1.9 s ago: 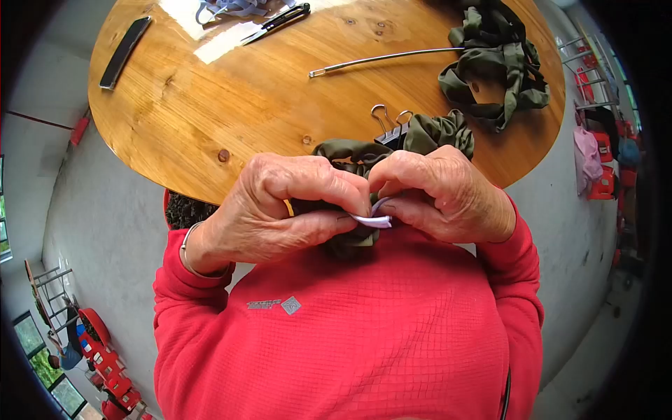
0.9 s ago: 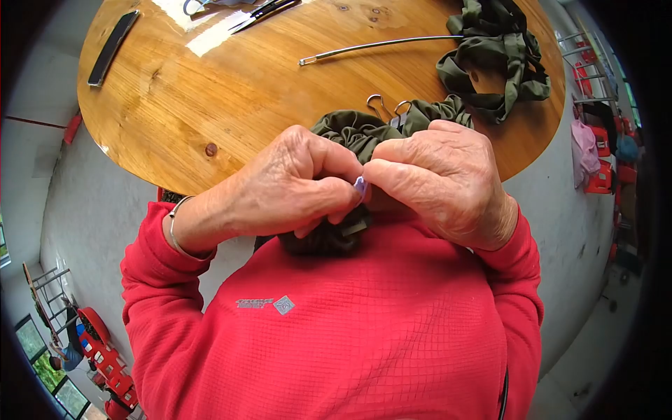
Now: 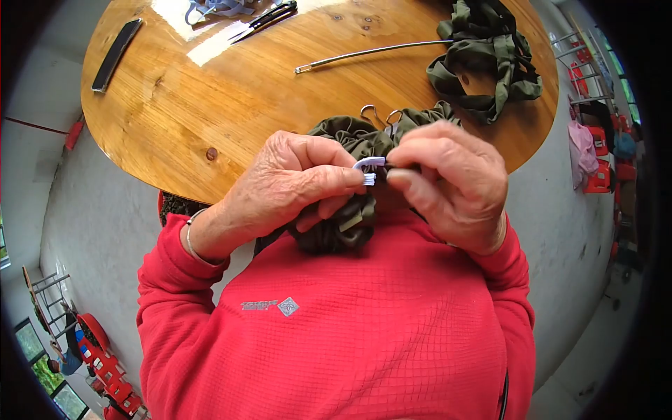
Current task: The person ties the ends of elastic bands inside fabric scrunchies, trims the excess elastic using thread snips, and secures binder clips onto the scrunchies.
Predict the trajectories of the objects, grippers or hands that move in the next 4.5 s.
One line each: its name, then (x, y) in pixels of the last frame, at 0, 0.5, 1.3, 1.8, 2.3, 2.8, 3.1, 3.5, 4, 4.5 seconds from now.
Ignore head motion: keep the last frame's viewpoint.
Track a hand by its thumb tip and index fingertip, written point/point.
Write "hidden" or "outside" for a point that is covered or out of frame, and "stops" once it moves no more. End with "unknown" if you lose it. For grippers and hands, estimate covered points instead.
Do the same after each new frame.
olive green scrunchie: (334, 226) (353, 236) (388, 235) (398, 242) (396, 242) (385, 248) (376, 240) (377, 227) (390, 226) (371, 231)
olive green scrunchie: (346, 136) (359, 143) (371, 146) (383, 131) (376, 124) (366, 138) (372, 128) (369, 122) (372, 122) (377, 119)
olive green scrunchie: (425, 120) (436, 139) (442, 138) (459, 136) (448, 134) (440, 145) (442, 143) (441, 137) stops
black binder clip: (384, 126) (390, 131) (393, 124) (416, 115) (411, 123) (405, 131) (409, 122) (409, 114) (413, 112) (418, 108)
left hand: (360, 176)/(362, 191) (378, 188)/(388, 196) (380, 210)/(388, 204) (370, 199)/(378, 192) (384, 190)/(390, 178) (361, 219)/(366, 210) (358, 194)/(368, 192) (367, 181)/(366, 170) (375, 182)/(381, 174) (380, 184)/(383, 175)
right hand: (395, 172)/(401, 159) (393, 212)/(394, 208) (413, 215)/(412, 195) (422, 229)/(408, 220) (417, 221)/(412, 215) (398, 231)/(406, 223) (387, 221)/(391, 208) (383, 221)/(398, 203) (411, 184)/(399, 182) (402, 211)/(412, 212)

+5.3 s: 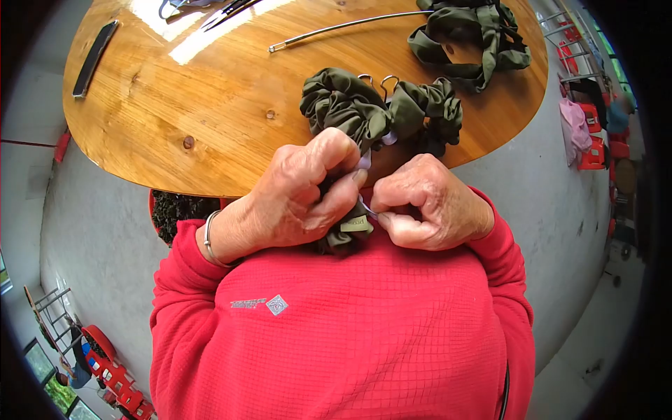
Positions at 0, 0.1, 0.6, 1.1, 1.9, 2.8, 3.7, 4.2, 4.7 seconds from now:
olive green scrunchie: (346, 230) (345, 229) (335, 219) (300, 215) (366, 193) (335, 187) (367, 116) (344, 112) (347, 101)
olive green scrunchie: (341, 105) (339, 101) (334, 96) (312, 90) (290, 108) (318, 96) (223, 151) (221, 139) (216, 146)
olive green scrunchie: (425, 113) (425, 113) (420, 119) (371, 146) (279, 59) hidden (270, 164) (285, 143) (277, 146)
black binder clip: (380, 94) (380, 93) (378, 93) hidden hidden hidden (218, 204) (243, 177) (236, 181)
left hand: (355, 175)/(348, 168) (348, 165)/(346, 161) (331, 161)/(322, 157) (318, 174)/(311, 161) (259, 123)/(265, 99) (285, 101)/(287, 83) (249, 94)/(249, 114) (241, 85)/(248, 100) (241, 89)/(249, 99)
right hand: (392, 216)/(393, 216) (400, 227)/(405, 227) (428, 215)/(426, 219) (360, 149)/(332, 110) (303, 138)/(293, 88) (332, 112)/(284, 36) (316, 77)/(313, 61) (287, 78)/(278, 57) (251, 1)/outside

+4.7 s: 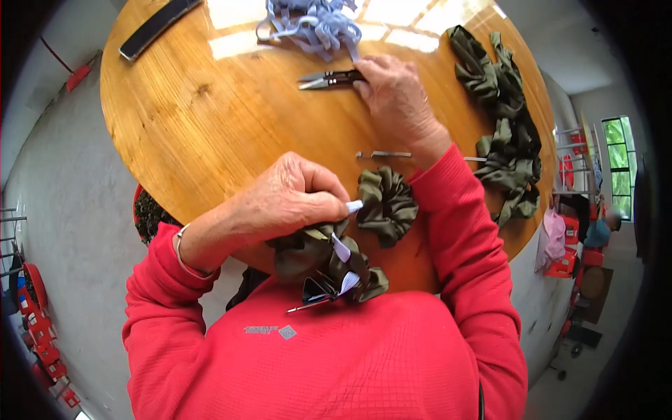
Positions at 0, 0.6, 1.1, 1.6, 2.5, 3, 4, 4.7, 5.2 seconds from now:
olive green scrunchie: (304, 250) (304, 266) (327, 288) (340, 289) (361, 289) stops
olive green scrunchie: (363, 278) (365, 286) (384, 302) (395, 304) (401, 303) (405, 303) stops
black binder clip: (319, 291) (313, 299) (335, 317) (354, 319) (372, 318) stops
black thread snips: (336, 79) (426, 145) (403, 267) (402, 276) (407, 259) (409, 252) (410, 247) stops
left hand: (346, 211)/(346, 220) (348, 231)/(345, 237) (366, 249)/(373, 251) (373, 253)/(384, 243) (392, 249)/(392, 250) (397, 249)/(398, 250) (395, 246)/(398, 248) stops
right hand: (358, 83)/(360, 71) (436, 186)/(434, 186) (413, 295)/(402, 277) (412, 298)/(407, 279) (410, 283)/(412, 260) (407, 275)/(406, 261) (429, 246)/(410, 272) (420, 245)/(411, 268) (421, 245)/(412, 268)

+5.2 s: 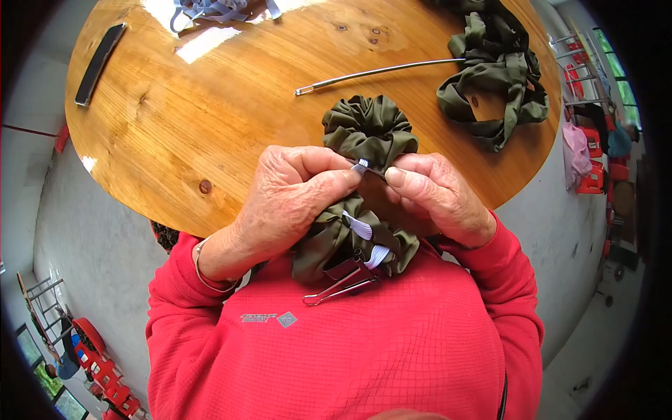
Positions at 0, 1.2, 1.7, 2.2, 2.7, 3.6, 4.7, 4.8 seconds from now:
olive green scrunchie: (327, 239) (324, 239) (321, 242) (319, 246) (318, 244) (314, 246) (356, 281) (359, 286)
olive green scrunchie: (395, 249) (395, 245) (394, 243) (393, 252) (395, 250) (391, 248) (420, 266) (423, 268)
black binder clip: (349, 271) (347, 270) (345, 272) (345, 276) (345, 273) (340, 274) (379, 293) (381, 297)
black thread snips: (376, 173) (365, 169) (369, 173) (381, 188) (368, 177) (375, 175) (423, 117) (423, 117)
left hand: (350, 177)/(361, 180) (348, 175)/(361, 181) (348, 179)/(359, 187) (351, 180)/(363, 193) (350, 181)/(359, 193) (347, 181)/(351, 193) (393, 221)/(393, 223) (399, 230)/(398, 228)
right hand: (389, 172)/(393, 204) (378, 164)/(378, 199) (385, 171)/(386, 205) (382, 172)/(384, 210) (374, 166)/(373, 203) (384, 171)/(388, 210) (413, 227)/(417, 210) (417, 231)/(424, 218)

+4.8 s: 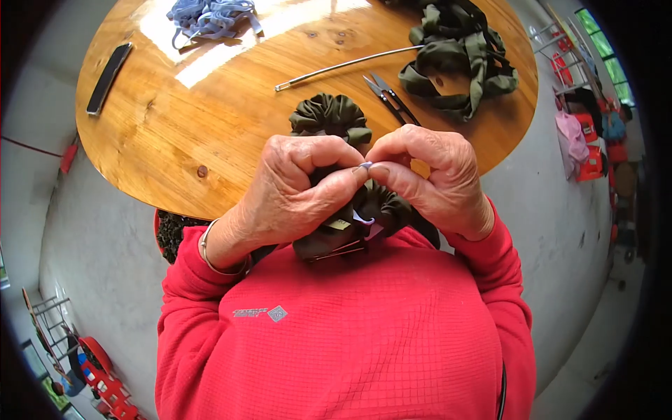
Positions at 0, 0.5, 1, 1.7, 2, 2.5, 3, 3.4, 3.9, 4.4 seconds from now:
olive green scrunchie: (328, 229) (315, 249) (349, 245) (337, 276) (335, 305) (285, 258) (284, 234) (313, 258) (332, 237) (352, 247)
olive green scrunchie: (388, 210) (391, 227) (405, 251) (397, 254) (430, 261) (440, 224) (436, 176) (390, 157) (394, 146) (399, 141)
black binder clip: (352, 241) (364, 269) (376, 276) (391, 287) (398, 291) (410, 234) (413, 151) (402, 148) (387, 145) (371, 141)
left hand: (358, 173)/(359, 174) (344, 226)/(356, 210) (369, 227)/(387, 212) (337, 216)/(350, 231) (346, 232)/(344, 250) (283, 176)/(285, 197) (303, 165)/(310, 189) (365, 211)/(365, 228) (359, 162)/(367, 194) (393, 178)/(395, 202)
right hand: (374, 171)/(377, 158) (402, 207)/(409, 206) (436, 202)/(427, 210) (393, 240)/(377, 223) (398, 261)/(390, 247) (419, 207)/(421, 196) (431, 153)/(437, 142) (376, 138)/(372, 128) (393, 159)/(391, 111) (403, 186)/(412, 183)

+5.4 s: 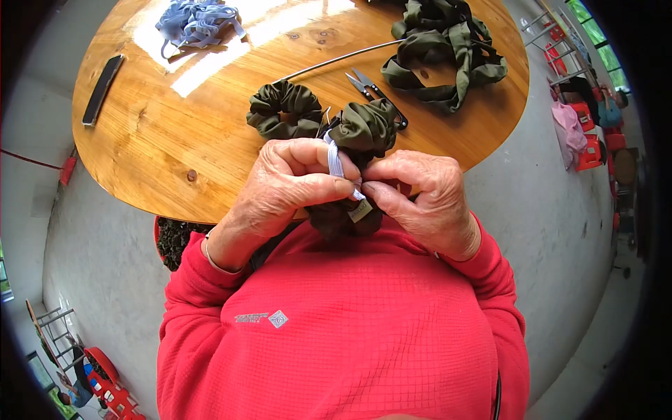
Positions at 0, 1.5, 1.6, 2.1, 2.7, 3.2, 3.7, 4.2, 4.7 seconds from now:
olive green scrunchie: (342, 215) (349, 214) (348, 213) (349, 212) (344, 220) (339, 230) (339, 235) (326, 224) (291, 193)
olive green scrunchie: (365, 128) (369, 121) (363, 114) (362, 116) (364, 112) (362, 120) (364, 140) (359, 134) (365, 178)
black binder clip: (330, 122) (320, 115) (316, 115) (316, 116) (319, 117) (320, 123) (327, 142) (314, 145) (339, 192)
left hand: (345, 185)/(348, 176) (340, 169)/(345, 161) (342, 163)/(348, 154) (346, 166)/(347, 157) (346, 158)/(353, 163) (348, 172)/(340, 171) (358, 210)/(351, 200) (344, 200)/(345, 198) (317, 194)/(319, 180)
right hand: (370, 186)/(369, 179) (368, 186)/(371, 186) (368, 179)/(369, 179) (368, 169)/(359, 158) (369, 198)/(374, 196) (376, 234)/(382, 231) (380, 224)/(382, 225) (386, 208)/(384, 201) (360, 184)/(351, 169)

